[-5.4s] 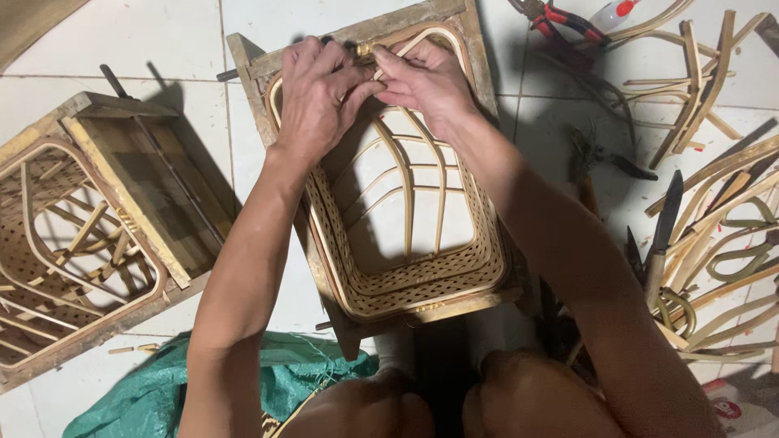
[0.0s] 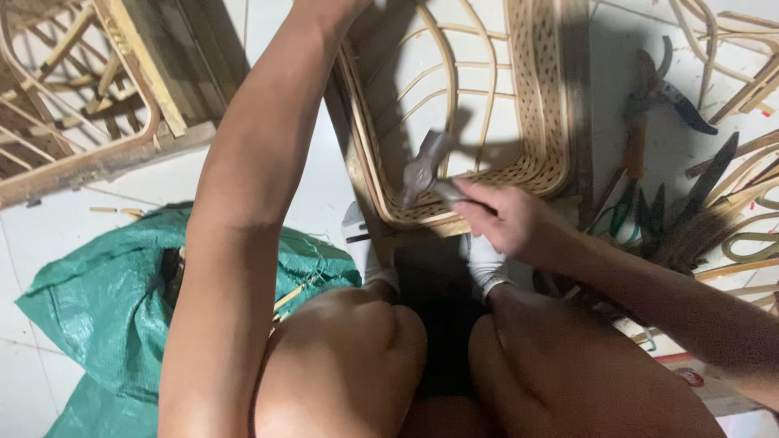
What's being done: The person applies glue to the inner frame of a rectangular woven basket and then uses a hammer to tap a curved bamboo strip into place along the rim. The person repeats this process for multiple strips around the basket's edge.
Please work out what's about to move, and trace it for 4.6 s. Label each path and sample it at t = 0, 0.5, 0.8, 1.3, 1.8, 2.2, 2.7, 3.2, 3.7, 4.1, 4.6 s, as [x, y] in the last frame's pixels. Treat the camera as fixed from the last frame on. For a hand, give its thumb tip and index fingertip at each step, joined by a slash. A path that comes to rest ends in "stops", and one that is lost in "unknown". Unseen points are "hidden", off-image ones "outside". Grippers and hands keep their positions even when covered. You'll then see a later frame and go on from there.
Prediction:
rectangular woven basket in wooden frame: hidden hidden hidden [398, 75] [397, 85] [397, 87] [388, 90] [388, 111] [391, 104] [394, 104] [393, 113]
hammer with wooden handle: [441, 185] [443, 169] [567, 134] [532, 168] [603, 169] [583, 172] [574, 196] stops
bamboo rim strip loop: hidden hidden hidden [361, 219] outside outside outside outside outside outside outside
right hand: [458, 219]/[446, 197] [453, 209]/[452, 181] [588, 151]/[594, 167] [552, 181]/[545, 188] [607, 188]/[618, 175] [566, 185]/[591, 156] [469, 146]/[468, 127] [299, 129]/[303, 128] [305, 124]/[305, 120] [307, 124]/[308, 125] [305, 128]/[310, 131]

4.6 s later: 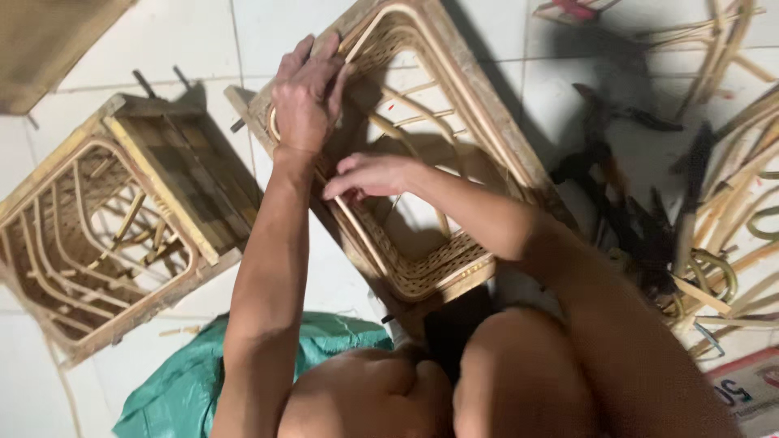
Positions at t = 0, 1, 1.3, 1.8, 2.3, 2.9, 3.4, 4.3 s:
rectangular woven basket in wooden frame: [399, 156] [418, 143] [420, 145] [408, 143] [409, 150] [403, 151] [383, 136] [388, 159]
bamboo rim strip loop: [375, 19] [389, 8] [387, 10] outside [372, 6] [359, 13] outside [365, 18]
left hand: [346, 60]/[337, 49] [359, 51]/[346, 21] [360, 46]/[350, 16] [345, 41]/[337, 13] [342, 43]/[336, 18] [331, 38]/[326, 14] [322, 33]/[317, 12] [325, 59]/[321, 36]
right hand: [328, 191]/[334, 190] [476, 65]/[444, 63] [476, 66]/[445, 63] [465, 64]/[437, 61] [467, 62]/[440, 59] [355, 11]/outside outside unknown

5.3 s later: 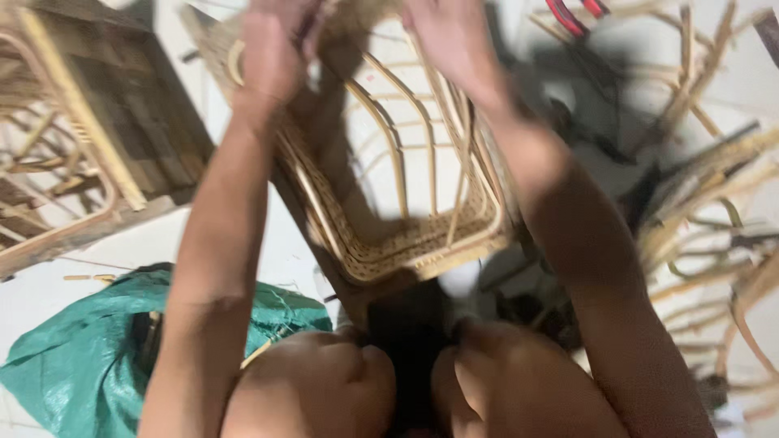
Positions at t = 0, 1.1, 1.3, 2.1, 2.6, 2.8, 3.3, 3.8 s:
rectangular woven basket in wooden frame: [371, 134] [384, 147] [398, 151] [370, 109] [421, 116] [441, 111] [430, 120] [424, 123]
hammer with wooden handle: hidden hidden hidden [608, 165] [640, 171] [717, 195] [385, 234] [372, 229]
curved bamboo rib strip: hidden [445, 99] [465, 114] [456, 57] stops
bamboo rim strip loop: [316, 213] [322, 199] outside stops
left hand: [313, 18]/[313, 7] [318, 39]/[333, 10] [339, 60]/[290, 15] [278, 92]/[231, 99] [306, 75]/[261, 82] [313, 74]/[265, 82] [314, 157]/[273, 163] [304, 161]/[275, 161]

